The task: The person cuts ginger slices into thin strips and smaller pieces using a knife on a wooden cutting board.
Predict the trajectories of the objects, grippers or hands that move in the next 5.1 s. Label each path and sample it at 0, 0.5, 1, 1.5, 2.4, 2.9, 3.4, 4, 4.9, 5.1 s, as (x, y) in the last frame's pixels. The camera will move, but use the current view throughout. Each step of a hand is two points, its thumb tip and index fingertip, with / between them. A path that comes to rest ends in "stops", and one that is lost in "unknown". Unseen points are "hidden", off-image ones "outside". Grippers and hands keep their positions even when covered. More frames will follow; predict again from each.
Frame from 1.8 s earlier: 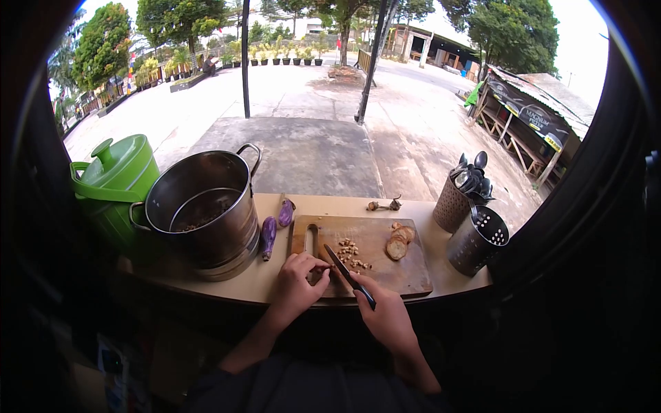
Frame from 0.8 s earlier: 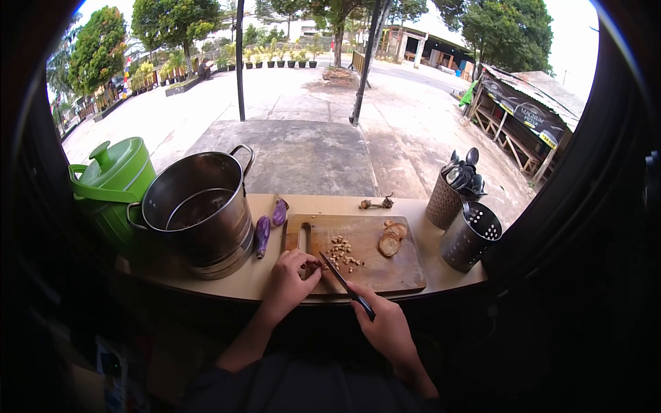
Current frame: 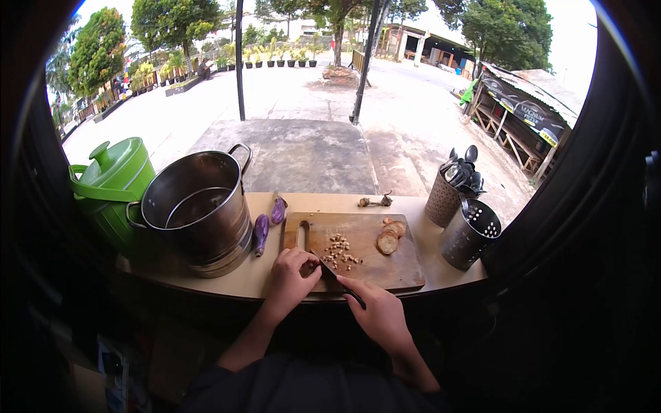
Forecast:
black-handled kitchen knife: (340, 283) (355, 279) (379, 288) (361, 265) (402, 231) (409, 229) (405, 232) (361, 261) (370, 252) (370, 252)
round ginger slice: (386, 244) (386, 244) (386, 244) (386, 244) (386, 244) (386, 240) (369, 221) (324, 263) stops
left hand: (318, 268)/(315, 264) (336, 280)/(350, 265) (332, 262)/(336, 245) (313, 240)/(319, 233) (358, 235)/(357, 228) (388, 254)/(382, 230) (361, 226)/(370, 221) (326, 276)/(325, 259) (337, 278)/(331, 253) (338, 275)/(329, 253)
right hand: (347, 298)/(344, 278) (362, 295)/(375, 285) (385, 306)/(396, 294) (372, 278)/(377, 265) (407, 245)/(404, 241) (416, 243)/(413, 240) (412, 244)/(411, 241) (374, 270)/(375, 257) (379, 263)/(381, 253) (380, 262)/(382, 251)

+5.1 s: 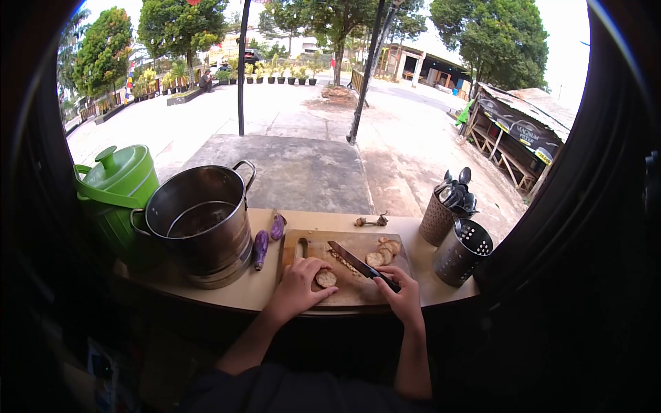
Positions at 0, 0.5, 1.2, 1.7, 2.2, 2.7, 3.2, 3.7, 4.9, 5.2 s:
black-handled kitchen knife: (366, 268) (365, 266) (369, 275) (344, 300) (341, 301) (341, 301) (340, 300) (343, 302) (344, 293) (340, 287)
right hand: (376, 279)/(377, 268) (375, 277)/(378, 267) (374, 293)/(379, 285) (349, 318)/(352, 297) (346, 320)/(347, 300) (346, 320)/(347, 301) (345, 320)/(346, 300) (347, 320)/(346, 300) (352, 317)/(348, 296) (348, 311)/(345, 289)

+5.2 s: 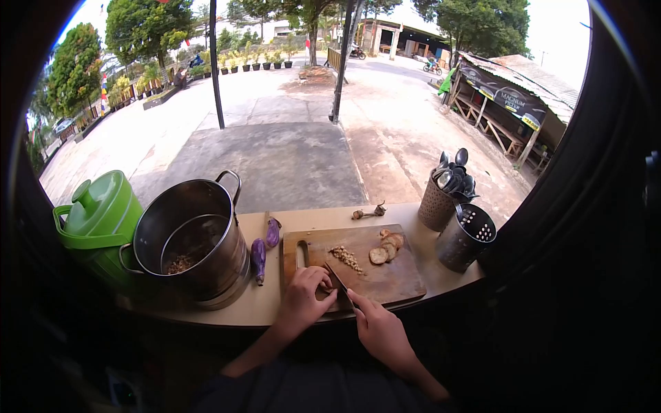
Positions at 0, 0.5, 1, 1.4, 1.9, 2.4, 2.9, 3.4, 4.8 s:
black-handled kitchen knife: (347, 292) (347, 296) (346, 296) (354, 312) (347, 301) (336, 288) (353, 309) (354, 300) (334, 289)
right hand: (358, 315)/(352, 293) (357, 318)/(352, 297) (357, 319)/(351, 297) (362, 326)/(358, 304) (355, 319)/(349, 296) (346, 304)/(341, 284) (361, 327)/(355, 305) (357, 318)/(356, 295) (344, 308)/(339, 287)

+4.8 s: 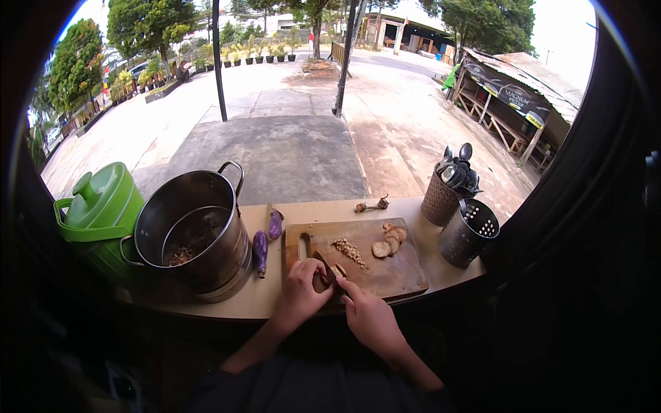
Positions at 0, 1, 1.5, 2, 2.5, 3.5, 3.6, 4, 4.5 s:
black-handled kitchen knife: (337, 282) (351, 290) (352, 296) (351, 299) (347, 293) (355, 304) (351, 300) (343, 292) (355, 302)
right hand: (346, 301)/(341, 281) (359, 310)/(355, 289) (357, 314)/(353, 291) (356, 318)/(352, 293) (354, 312)/(350, 290) (364, 326)/(359, 303) (358, 320)/(353, 297) (350, 319)/(346, 296) (357, 323)/(358, 298)

